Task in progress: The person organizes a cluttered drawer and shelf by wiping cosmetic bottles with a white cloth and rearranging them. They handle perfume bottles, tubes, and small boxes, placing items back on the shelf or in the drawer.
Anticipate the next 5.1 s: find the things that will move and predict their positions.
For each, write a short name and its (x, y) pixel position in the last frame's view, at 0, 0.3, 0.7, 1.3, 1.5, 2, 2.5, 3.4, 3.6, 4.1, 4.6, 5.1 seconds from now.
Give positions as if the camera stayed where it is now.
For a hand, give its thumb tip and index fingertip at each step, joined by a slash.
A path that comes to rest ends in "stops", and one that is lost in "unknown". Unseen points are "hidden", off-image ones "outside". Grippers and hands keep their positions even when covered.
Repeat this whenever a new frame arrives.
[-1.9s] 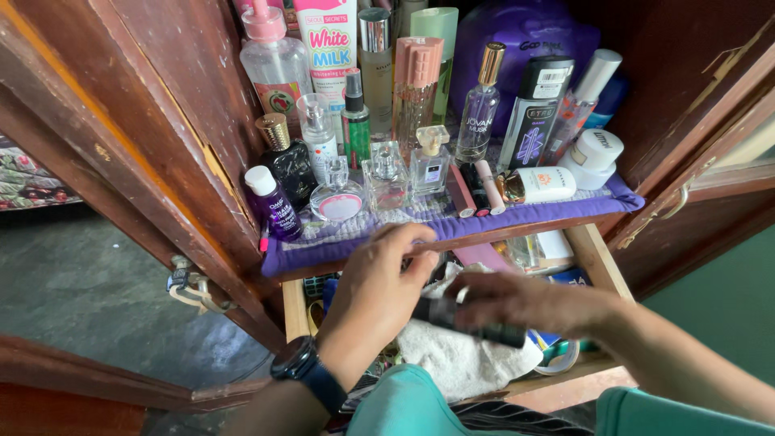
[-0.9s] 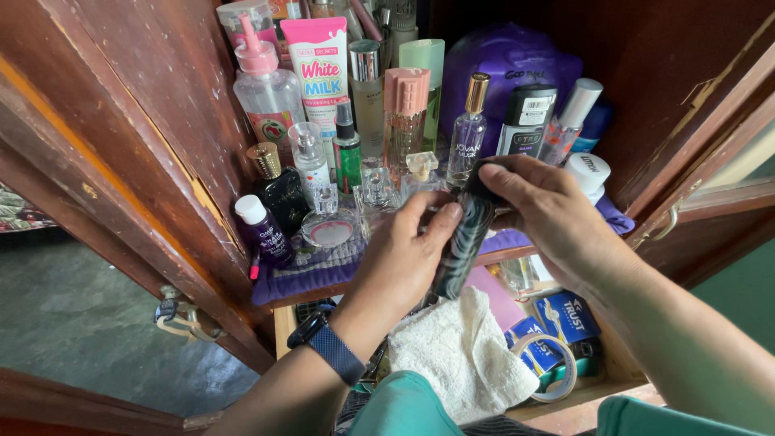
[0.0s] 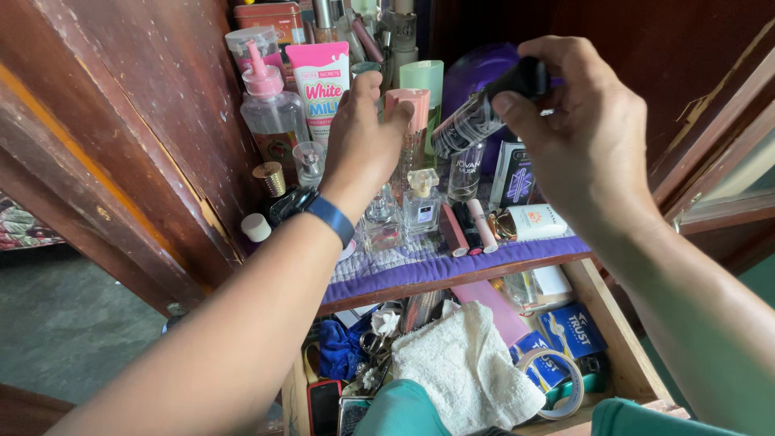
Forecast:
black patterned spray bottle: (484, 111) (462, 126) (441, 155) (433, 156) (433, 155) (433, 155) (432, 156) (439, 161) (439, 161) (439, 161) (439, 164) (433, 160)
tall pink-capped perfume bottle: (408, 137) (410, 137) (408, 135) (406, 136) (406, 136) (405, 135) (404, 137) (401, 122) (401, 122) (401, 122) (401, 122) (405, 137)
left hand: (404, 102)/(376, 78) (412, 109)/(385, 67) (415, 106)/(387, 75) (413, 121)/(384, 78) (412, 127)/(384, 77) (419, 119)/(387, 78) (411, 122)/(395, 82) (403, 123)/(401, 87) (428, 141)/(434, 118) (437, 145)/(447, 113) (415, 139)/(416, 85) (414, 113)/(387, 64)
right hand: (503, 96)/(530, 52) (465, 119)/(480, 70) (436, 139)/(441, 102) (435, 142)/(433, 115) (437, 142)/(435, 116) (428, 141)/(434, 117) (430, 144)/(437, 118) (484, 171)/(482, 152) (496, 164)/(496, 146) (475, 188)/(474, 175) (430, 143)/(452, 124) (420, 145)/(453, 120)

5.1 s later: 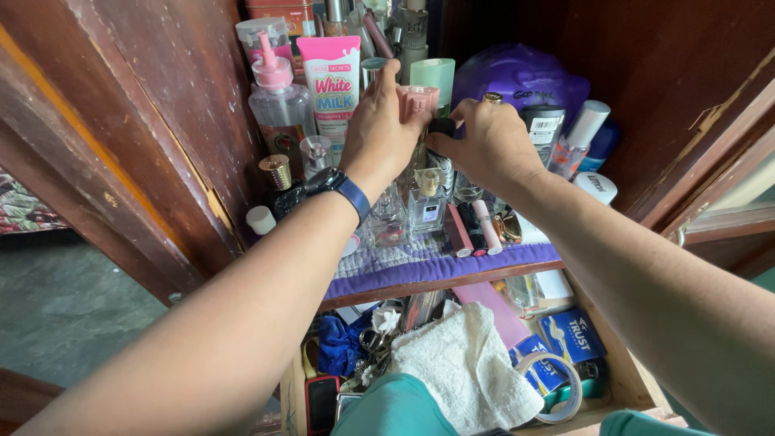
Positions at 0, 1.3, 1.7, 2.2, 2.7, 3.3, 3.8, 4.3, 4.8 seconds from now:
tall pink-capped perfume bottle: (417, 133) (407, 137) (404, 138) (403, 139) (397, 143) stops
left hand: (422, 111)/(397, 60) (411, 114)/(399, 81) (407, 117)/(397, 85) (409, 116)/(397, 78) (386, 188)/(386, 149) (413, 313)/(411, 325) (402, 330)/(400, 325) (380, 331)/(379, 335) (382, 336)/(379, 342)
right hand: (427, 143)/(461, 119) (430, 143)/(438, 119) (431, 148)/(441, 119) (429, 153)/(442, 119) (481, 202)/(480, 178) (476, 279)/(475, 273) (439, 143)/(458, 116) (426, 144)/(447, 126) (424, 139)/(445, 123)

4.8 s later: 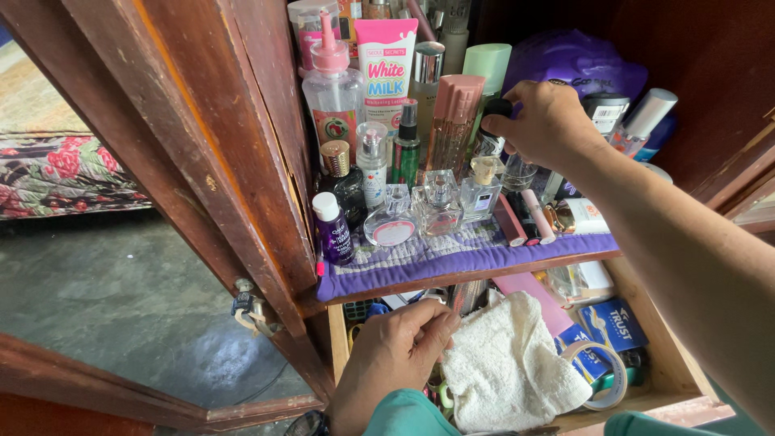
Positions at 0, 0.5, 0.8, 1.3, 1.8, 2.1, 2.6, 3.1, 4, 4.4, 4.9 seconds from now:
white cloth: (511, 362) (511, 362) (511, 362) (511, 362) (511, 362) (500, 350) (512, 359) (502, 356) (496, 316) (481, 311) (489, 338)
roll of tape: (593, 375) (593, 375) (593, 375) (593, 375) (593, 375) (593, 375) (593, 375) (597, 367) (569, 346) (553, 333) hidden
clear plastic bag of small items: (579, 282) (579, 282) (579, 282) (579, 282) (579, 282) (579, 282) (579, 282) (579, 282) (579, 282) (579, 282) (559, 292)
left hand: (455, 318)/(447, 325) (463, 323)/(452, 328) (466, 318)/(457, 322) (477, 313)/(467, 316) (467, 315)/(461, 311) (464, 321)/(457, 329) (513, 359)/(512, 330) (484, 322)/(477, 311) (478, 236)/(496, 251) (471, 230)/(493, 247) (493, 306)/(489, 295)
right hand: (485, 123)/(504, 106) (481, 130)/(500, 101) (486, 129)/(505, 96) (503, 127)/(523, 89) (514, 187)/(508, 181) (495, 400)/(472, 357) (514, 363)/(507, 341) (592, 353)/(589, 318) (527, 350)/(510, 346) (553, 288)/(591, 252) (550, 321)/(577, 282)

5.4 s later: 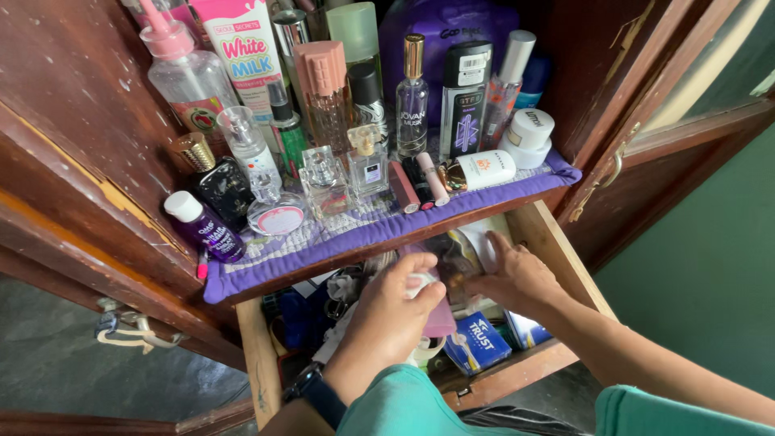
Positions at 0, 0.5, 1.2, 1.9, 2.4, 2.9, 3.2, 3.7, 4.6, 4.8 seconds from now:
white cloth: (418, 288) (376, 317) stops
blue Trust box: (528, 328) (528, 328) (528, 328) (528, 328) (528, 328) (528, 328) (528, 328) (528, 328) (528, 328) (520, 312)
clear plastic bag of small items: (472, 258) (517, 284) (527, 283) (510, 263) (490, 319) (489, 315) (492, 291) (505, 236) (494, 246) (494, 246)
left hand: (438, 291)/(427, 265) (478, 291)/(478, 300) (492, 246)/(489, 255) (524, 304)/(479, 246) (464, 274)/(472, 266) (451, 258)/(465, 267) (455, 244)/(462, 250) (510, 247)/(461, 223) (491, 273)/(473, 247) (478, 297)/(475, 299)
right hand: (469, 290)/(498, 232) (553, 267)/(526, 286) (542, 253)/(513, 248) (535, 238)/(515, 240) (496, 268)/(488, 262) (500, 259)/(481, 274) (518, 271)/(502, 289) (519, 241)/(509, 230) (537, 292)/(529, 265) (533, 318)/(504, 278)

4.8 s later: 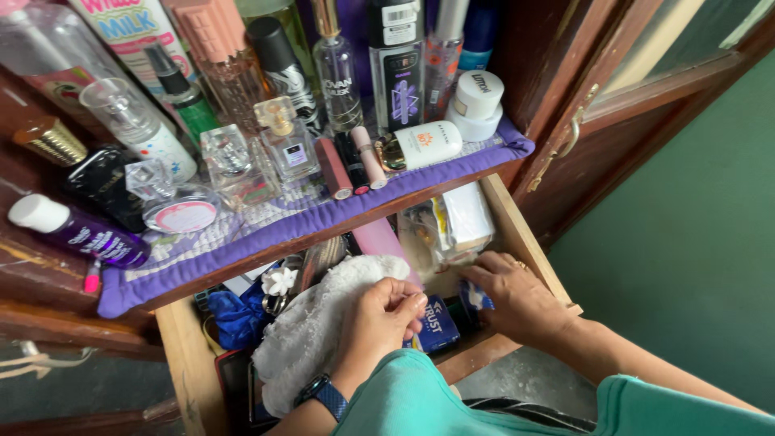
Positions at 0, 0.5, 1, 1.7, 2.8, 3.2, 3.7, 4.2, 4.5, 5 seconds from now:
white cloth: (317, 325) (287, 327) (368, 303) (337, 333) (335, 347) (296, 346) outside stops
blue Trust box: (434, 325) (434, 325) hidden hidden (463, 316) (444, 328) (416, 300) (393, 284) (381, 283) (348, 289)
blue Trust box: (477, 296) (464, 299) (458, 294) (466, 297) (469, 304) (441, 319) (410, 296) (392, 276) (370, 282) (322, 281)
teal comb: hidden hidden hidden (415, 347) (415, 347) (415, 347) (415, 347) (415, 347) (415, 347) (435, 330)
left hand: (421, 293)/(421, 293) (368, 297)/(359, 266) (372, 268)/(373, 251) (345, 271)/(350, 254) (347, 273)/(348, 251) (404, 308)/(415, 268) (403, 339)/(383, 260) (349, 257)/(379, 253) (382, 287)/(362, 244) (335, 280)/(320, 258)
right hand: (481, 311)/(452, 269) (458, 275)/(457, 262) (383, 284)/(367, 271) (474, 303)/(479, 276) (478, 331)/(475, 278) (440, 353)/(439, 308) (415, 320)/(405, 268) (417, 269)/(404, 258) (388, 293)/(382, 250) (473, 323)/(478, 296)

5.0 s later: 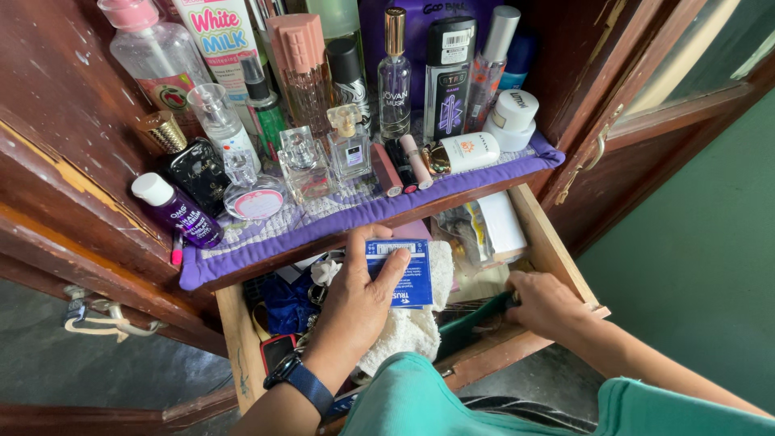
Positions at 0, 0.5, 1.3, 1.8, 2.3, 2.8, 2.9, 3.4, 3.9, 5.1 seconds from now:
white cloth: (409, 325) (409, 325) (409, 325) (409, 325) (409, 325) (409, 325) (409, 325) (409, 325) (467, 291) (388, 313)
blue Trust box: (400, 274) (401, 278) (400, 278) (391, 275) (462, 277) (522, 295) (525, 291) (528, 283) hidden (519, 292)
blue Trust box: (398, 249) (399, 254) (396, 254) (386, 251) (461, 258) (519, 277) (523, 275) (530, 269) hidden (521, 283)
teal comb: (472, 321) (464, 321) (450, 322) stops
left hand: (403, 254)/(386, 237) (404, 258)/(385, 244) (401, 257)/(385, 246) (395, 253)/(377, 243) (455, 272)/(423, 244) (522, 291)/(514, 300) (526, 288)/(519, 294) (521, 283)/(523, 289) (428, 300)/(415, 263) (370, 307)/(373, 306)
right hand: (509, 314)/(513, 290) (448, 337)/(444, 320) (504, 300)/(508, 287) (450, 293)/(454, 309) (486, 258)/(466, 261) (546, 288)/(546, 269) (549, 292)/(553, 260) (547, 294)/(538, 277) (490, 290)/(484, 281) (417, 273)/(431, 246)

